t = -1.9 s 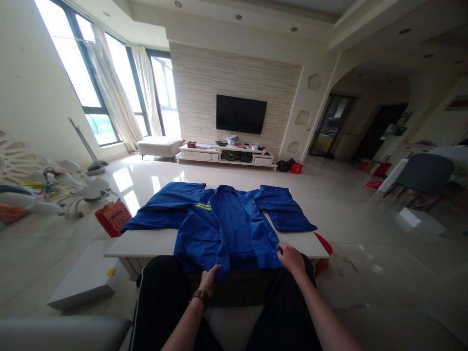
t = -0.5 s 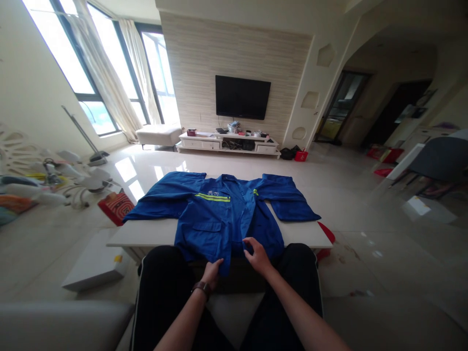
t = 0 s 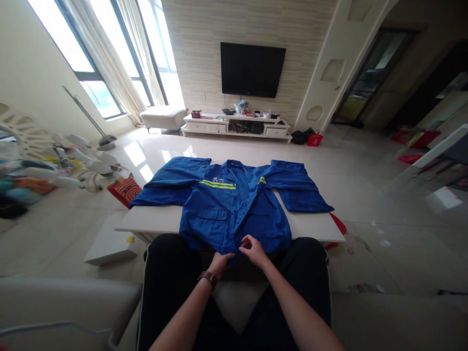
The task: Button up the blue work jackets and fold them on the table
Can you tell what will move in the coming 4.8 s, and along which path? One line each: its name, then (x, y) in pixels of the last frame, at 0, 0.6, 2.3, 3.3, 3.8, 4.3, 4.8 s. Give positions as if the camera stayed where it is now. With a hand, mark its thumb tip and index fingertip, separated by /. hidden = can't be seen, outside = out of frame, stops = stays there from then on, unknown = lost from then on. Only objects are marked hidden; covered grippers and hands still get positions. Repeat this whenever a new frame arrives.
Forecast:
right hand: (241, 249)/(242, 243) (241, 246)/(237, 247) (241, 248)/(239, 250) stops

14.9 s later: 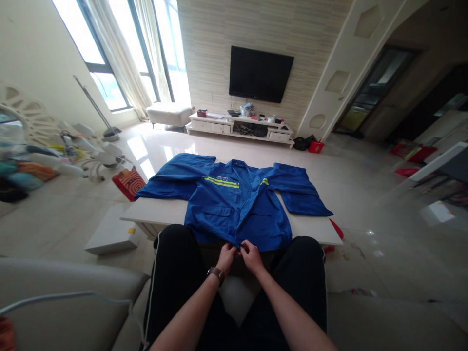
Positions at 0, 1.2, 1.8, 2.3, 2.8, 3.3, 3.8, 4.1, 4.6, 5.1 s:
left hand: (240, 246)/(239, 244) (239, 244)/(238, 249) (242, 255)/(241, 262) (236, 219)/(237, 219) (240, 216)/(236, 218) (242, 215)/(240, 217) (237, 228)/(239, 227) (239, 225)/(238, 224) (238, 218)/(240, 218) (239, 218)/(241, 218)
right hand: (241, 247)/(239, 250) (240, 248)/(239, 250) (252, 235)/(250, 235) (242, 219)/(242, 222) (242, 217)/(242, 217) (246, 215)/(241, 205) (246, 217)/(244, 218) (246, 218)/(243, 219) (245, 216)/(242, 215) (245, 216)/(241, 212)

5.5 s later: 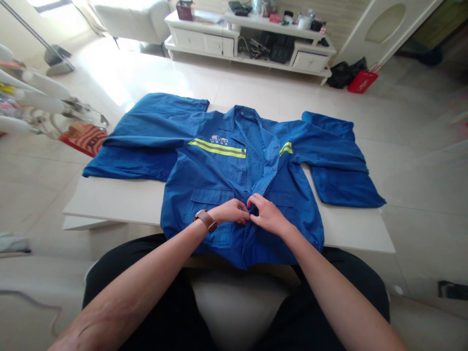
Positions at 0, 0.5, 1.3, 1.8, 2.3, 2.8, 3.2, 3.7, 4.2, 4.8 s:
left hand: (249, 219)/(248, 219) (250, 216)/(248, 217) (251, 215)/(249, 206) (246, 219)/(247, 212) (243, 220)/(245, 213) (242, 221)/(246, 212) (246, 223)/(246, 216) (244, 225)/(245, 220) (243, 223)/(242, 223) (244, 222)/(241, 223)
right hand: (252, 215)/(248, 210) (255, 212)/(254, 211) (255, 214)/(253, 216) (252, 218)/(250, 221) stops

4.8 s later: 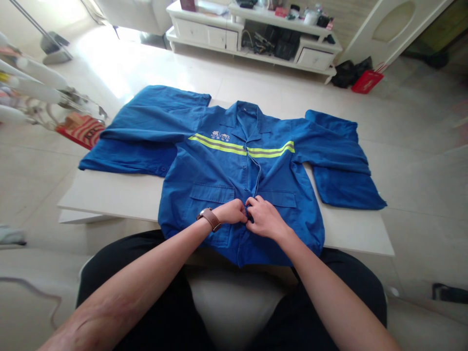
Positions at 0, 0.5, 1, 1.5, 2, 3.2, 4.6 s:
left hand: (244, 221)/(241, 221) (243, 220)/(239, 221) (239, 220)/(238, 222) (236, 212)/(240, 210) (247, 194)/(246, 190) (242, 187)/(246, 188) (246, 189)/(245, 191)
right hand: (248, 221)/(249, 218) (246, 220)/(247, 217) (244, 218)/(244, 215) (250, 203)/(248, 193) (255, 199)/(256, 198) (256, 188)/(250, 188) (254, 190)/(249, 189)

